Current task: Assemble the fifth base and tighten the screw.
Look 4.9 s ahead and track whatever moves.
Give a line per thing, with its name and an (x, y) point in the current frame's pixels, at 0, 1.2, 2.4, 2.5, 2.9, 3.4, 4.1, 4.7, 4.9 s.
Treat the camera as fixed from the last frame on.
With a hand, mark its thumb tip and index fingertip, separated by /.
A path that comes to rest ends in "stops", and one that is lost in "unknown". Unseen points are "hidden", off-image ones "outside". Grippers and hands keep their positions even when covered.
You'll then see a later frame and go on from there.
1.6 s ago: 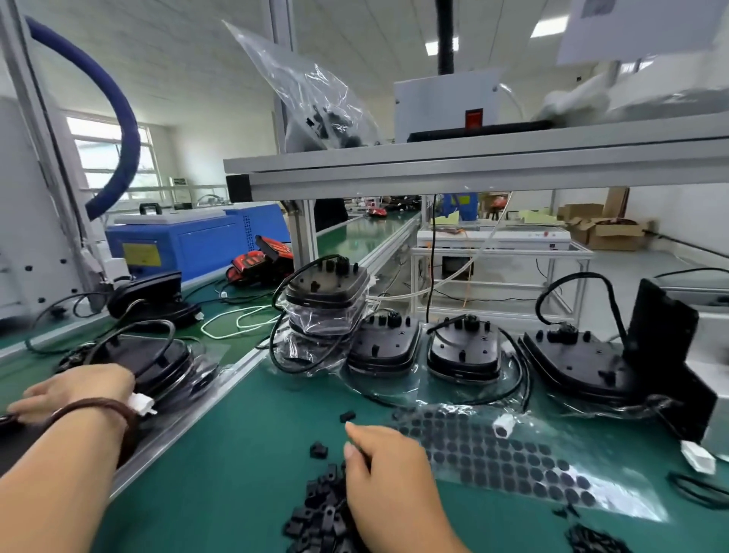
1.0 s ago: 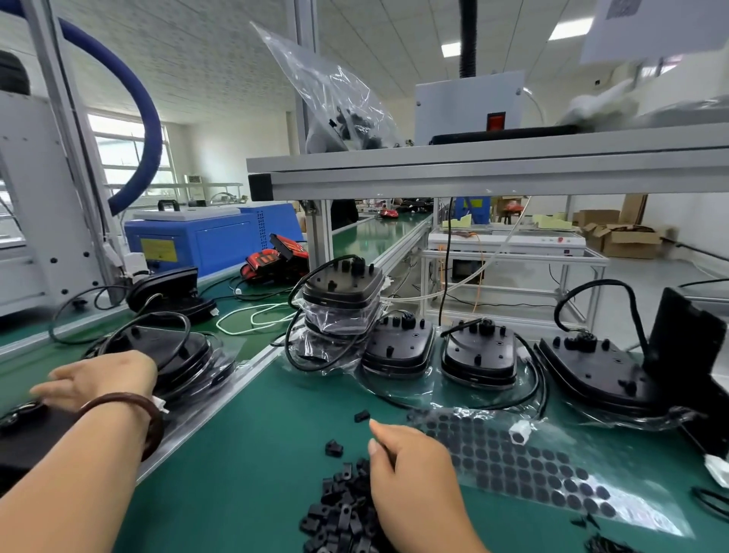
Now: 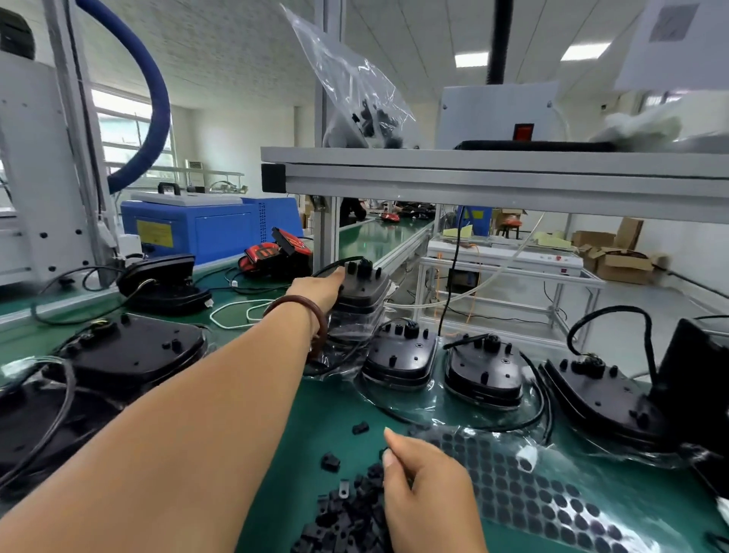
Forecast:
black oval base with cable: (357, 286) (452, 376) outside outside outside outside outside outside outside
left hand: (342, 262)/(314, 283) (366, 286)/(373, 288) (426, 228)/(464, 247) (429, 219)/(464, 250) (495, 243)/(477, 313) (380, 257)/(395, 285) (461, 300)/(461, 304) (514, 318)/(463, 322) (520, 323)/(489, 328)
right hand: (385, 443)/(377, 412) (483, 373)/(477, 364) (560, 517)/outside (574, 469)/(611, 526) (565, 290)/(571, 267) (573, 288)/(531, 281) (659, 341)/(651, 364) outside outside

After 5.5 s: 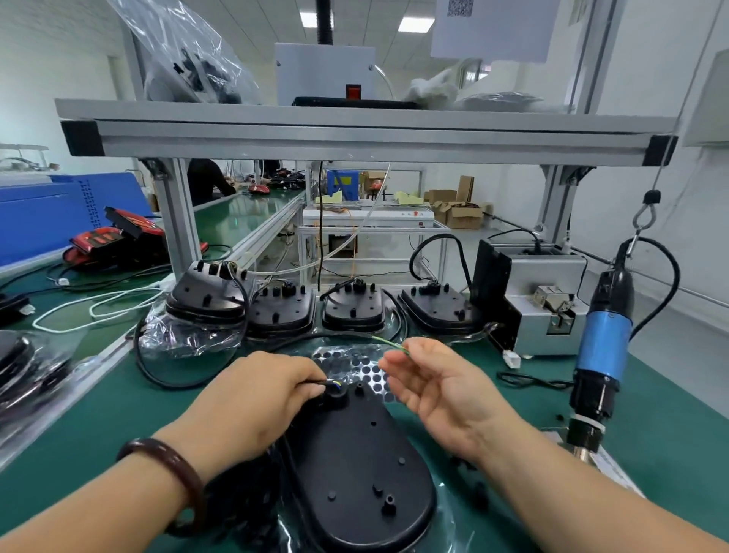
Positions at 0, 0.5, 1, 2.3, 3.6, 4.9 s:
black oval base with cable: (357, 468) (371, 476) (379, 481) (376, 489) stops
small black cable clamp: hidden hidden hidden (234, 361) (318, 355) (333, 353)
left hand: (328, 375)/(332, 370) (354, 374)/(353, 374) (363, 384)/(371, 377) (244, 371)/(237, 361) (326, 365)/(321, 353) (326, 361)/(320, 370)
right hand: (403, 346)/(403, 346) (376, 369)/(369, 372) (397, 353)/(397, 362) (351, 389)/(331, 374) (317, 352)/(320, 359) (340, 345)/(338, 350)

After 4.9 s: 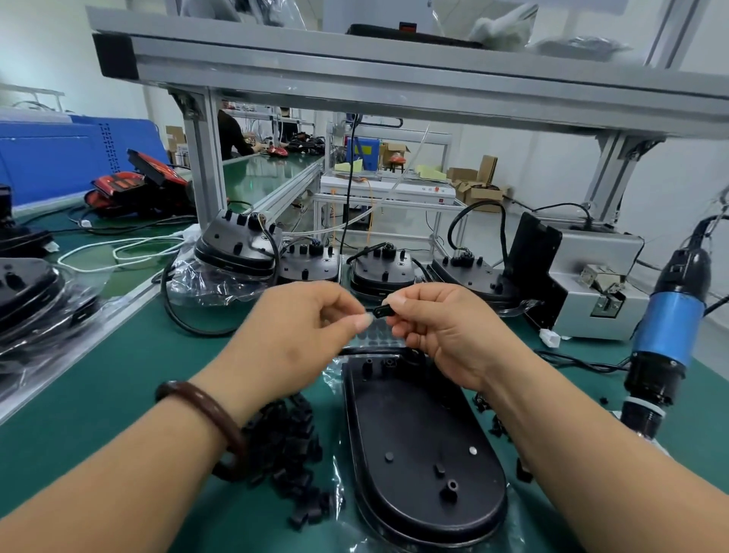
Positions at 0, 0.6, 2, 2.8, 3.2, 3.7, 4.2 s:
small black cable clamp: (379, 310) (389, 312) (382, 350) (388, 353) (398, 357) stops
left hand: (373, 317)/(365, 326) (384, 330)/(390, 325) (378, 353)/(377, 352) (375, 351)/(389, 353) (403, 371)/(396, 356) (404, 377)/(408, 354) (412, 372)/(402, 346)
right hand: (386, 303)/(385, 308) (386, 303)/(388, 305) (376, 340)/(386, 348) (393, 347)/(393, 352) (402, 339)/(408, 341) (471, 378)/(484, 382) (457, 387)/(464, 383)

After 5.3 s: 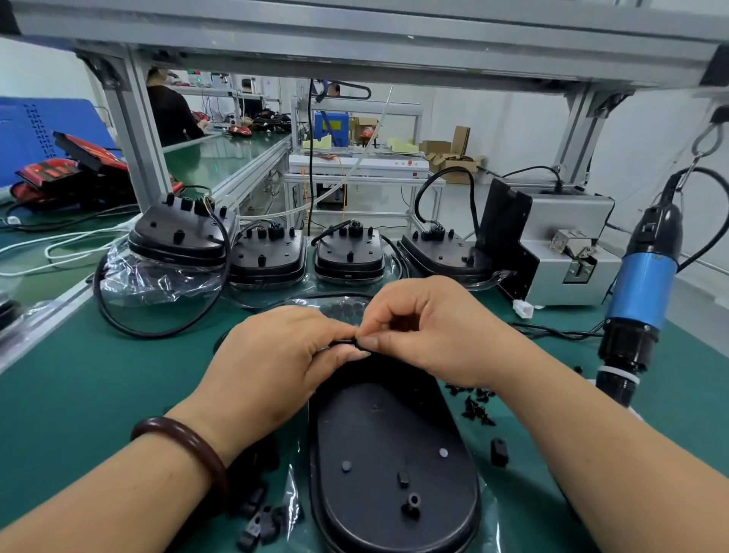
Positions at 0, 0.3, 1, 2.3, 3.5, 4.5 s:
blue and black electric screwdriver: (641, 290) (641, 290) (641, 290) (641, 290) (641, 290) (663, 282)
left hand: (363, 348)/(365, 338) (354, 343)/(374, 310) (352, 341)/(355, 337) (358, 363)/(368, 343) (370, 360)/(360, 349) (367, 363)/(360, 355)
right hand: (359, 343)/(358, 344) (357, 351)/(353, 347) (358, 335)/(354, 341) (367, 357)/(376, 361) (373, 319)/(408, 353) (605, 283)/(655, 297)

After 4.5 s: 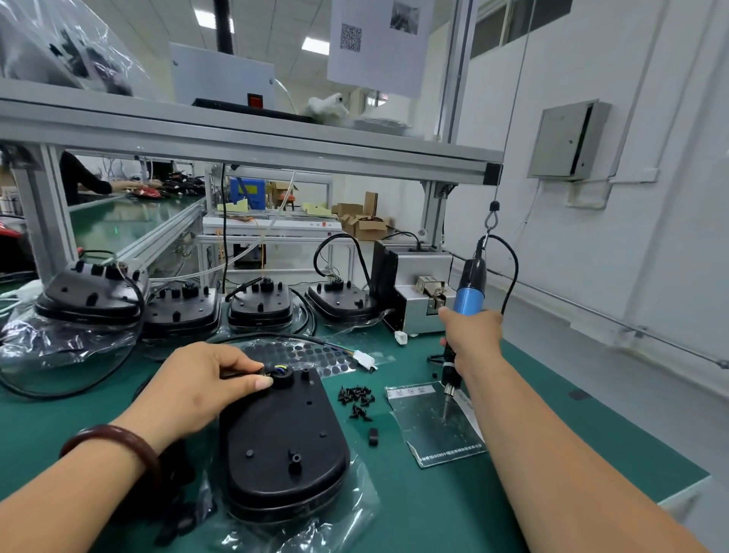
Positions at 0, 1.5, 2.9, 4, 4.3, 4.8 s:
blue and black electric screwdriver: (467, 306) (288, 245) (250, 249) (249, 244) (247, 246) (291, 233)
left hand: (270, 385)/(264, 379) (273, 382)/(264, 367) (263, 384)/(267, 363) (270, 384)/(266, 367) (270, 385)/(266, 367) (272, 384)/(277, 360)
right hand: (441, 310)/(472, 317) (265, 258)/(282, 236) (228, 278)/(220, 236) (231, 275)/(226, 237) (232, 283)/(220, 241) (265, 253)/(272, 233)

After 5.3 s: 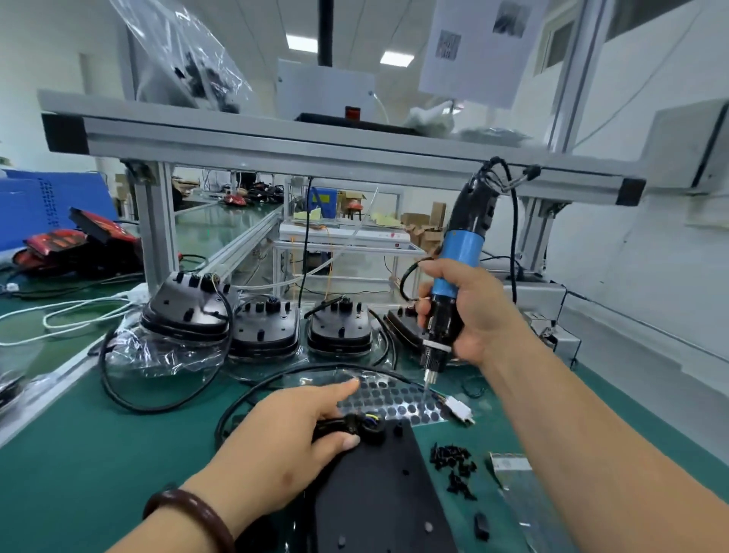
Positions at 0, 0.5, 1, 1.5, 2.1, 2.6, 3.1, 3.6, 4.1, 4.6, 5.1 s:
blue and black electric screwdriver: (458, 260) (538, 336) (556, 364) (579, 374) stops
clear sheet of round black pads: (382, 399) (382, 399) (382, 399) (371, 397) (344, 378) (365, 393) (339, 393) (343, 376) (338, 380) stops
left hand: (360, 432)/(365, 366) (356, 440)/(363, 413) (300, 361)/(311, 339) (329, 407)/(311, 349) (326, 390)/(337, 363) (357, 386)/(354, 352) (344, 378)/(341, 367) (348, 366)/(348, 358) (343, 363)/(345, 364) (347, 366)/(341, 363) (344, 364)/(347, 362)
right hand: (416, 270)/(428, 269) (490, 342)/(499, 340) (529, 324)/(527, 354) (531, 297)/(565, 279) (339, 385)/(333, 339) (354, 358)/(358, 331) (347, 367)/(343, 344) (355, 359)/(351, 354) (347, 357)/(347, 354) (352, 355)/(357, 357) (355, 356)/(357, 359)

